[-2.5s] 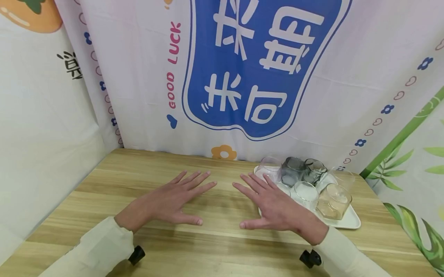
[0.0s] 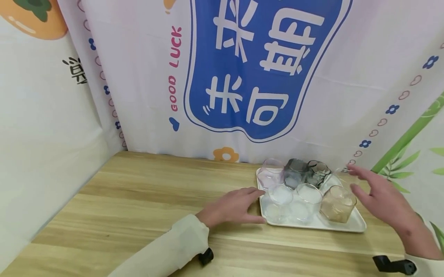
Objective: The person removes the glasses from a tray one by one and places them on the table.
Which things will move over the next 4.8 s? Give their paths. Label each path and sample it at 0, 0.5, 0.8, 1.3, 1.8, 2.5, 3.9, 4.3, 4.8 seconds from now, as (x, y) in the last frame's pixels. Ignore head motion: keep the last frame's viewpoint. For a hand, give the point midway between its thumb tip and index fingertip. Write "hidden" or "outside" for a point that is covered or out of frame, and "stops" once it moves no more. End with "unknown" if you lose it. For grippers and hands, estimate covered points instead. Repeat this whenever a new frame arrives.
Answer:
white rectangular tray: (310, 202) (310, 202) (310, 202) (310, 202) (309, 202) (286, 200) (240, 194) stops
clear faceted glass: (275, 211) (275, 211) (275, 211) (275, 211) (273, 211) (251, 200) (200, 194) stops
pink glass: (271, 175) (271, 175) (271, 175) (271, 175) (269, 174) (250, 173) (208, 168) stops
clear gold-rimmed glass: (305, 203) (305, 203) (305, 203) (305, 203) (304, 203) (280, 201) (229, 195) stops
smoky gray glass: (294, 173) (294, 173) (294, 173) (294, 173) (293, 172) (274, 171) (232, 166) stops
left hand: (259, 206) (261, 206) (260, 207) (260, 207) (257, 207) (233, 204) (187, 198) (188, 198) (189, 190)
right hand: (340, 175) (359, 193) (353, 200) (346, 203) (344, 203) (322, 208) (277, 200) stops

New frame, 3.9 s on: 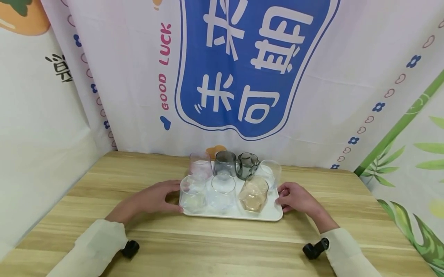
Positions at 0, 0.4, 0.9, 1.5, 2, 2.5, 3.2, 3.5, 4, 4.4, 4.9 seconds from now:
clear faceted glass: (193, 194) (192, 194) (192, 194) (191, 194) (192, 194) (186, 190) (157, 176) (147, 165) (129, 157) stops
left hand: (180, 198) (180, 198) (182, 190) (190, 186) (190, 187) (184, 182) (154, 167) (144, 155) (123, 149) (119, 149) (118, 150)

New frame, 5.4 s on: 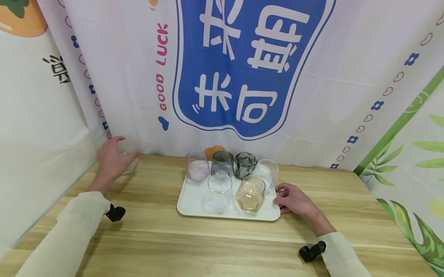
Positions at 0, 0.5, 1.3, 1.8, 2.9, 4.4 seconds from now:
pink glass: (198, 167) (198, 167) (198, 166) (198, 166) (184, 159) (151, 158)
left hand: (127, 144) (163, 149) (194, 159) (195, 159) (182, 152) (149, 149)

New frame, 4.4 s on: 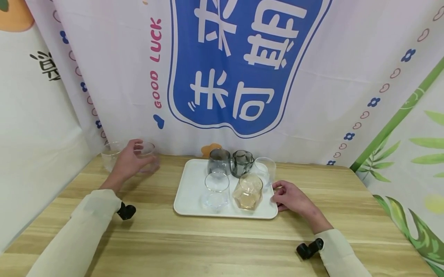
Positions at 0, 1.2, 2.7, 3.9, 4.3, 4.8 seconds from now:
clear gold-rimmed glass: (216, 192) (216, 192) (216, 192) (215, 190) (204, 180) (185, 167)
left hand: (144, 148) (151, 144) (216, 183) (217, 183) (206, 172) (185, 159)

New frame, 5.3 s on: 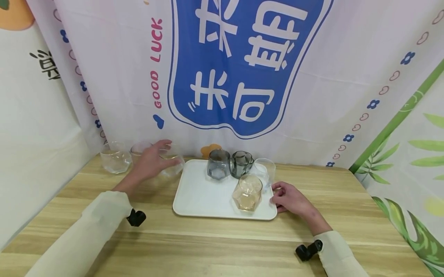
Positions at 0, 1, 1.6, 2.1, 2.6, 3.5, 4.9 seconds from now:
clear gold-rimmed glass: (171, 162) (162, 160) (157, 160) (156, 159) stops
left hand: (171, 151) (162, 150) (157, 150) (156, 150) (161, 146) (207, 155) (218, 158)

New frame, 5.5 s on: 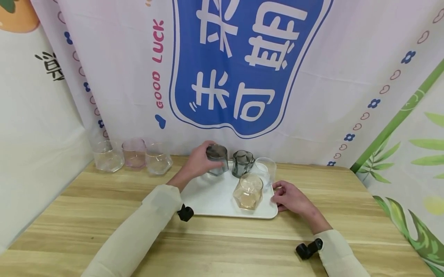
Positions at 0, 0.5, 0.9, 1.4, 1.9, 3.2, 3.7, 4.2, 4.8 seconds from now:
smoky gray glass: (216, 160) (199, 157) (191, 157) (185, 156) (179, 156) (175, 162) stops
left hand: (213, 153) (196, 150) (186, 149) (180, 148) (175, 149) (170, 155) (171, 155) (179, 152) (208, 161)

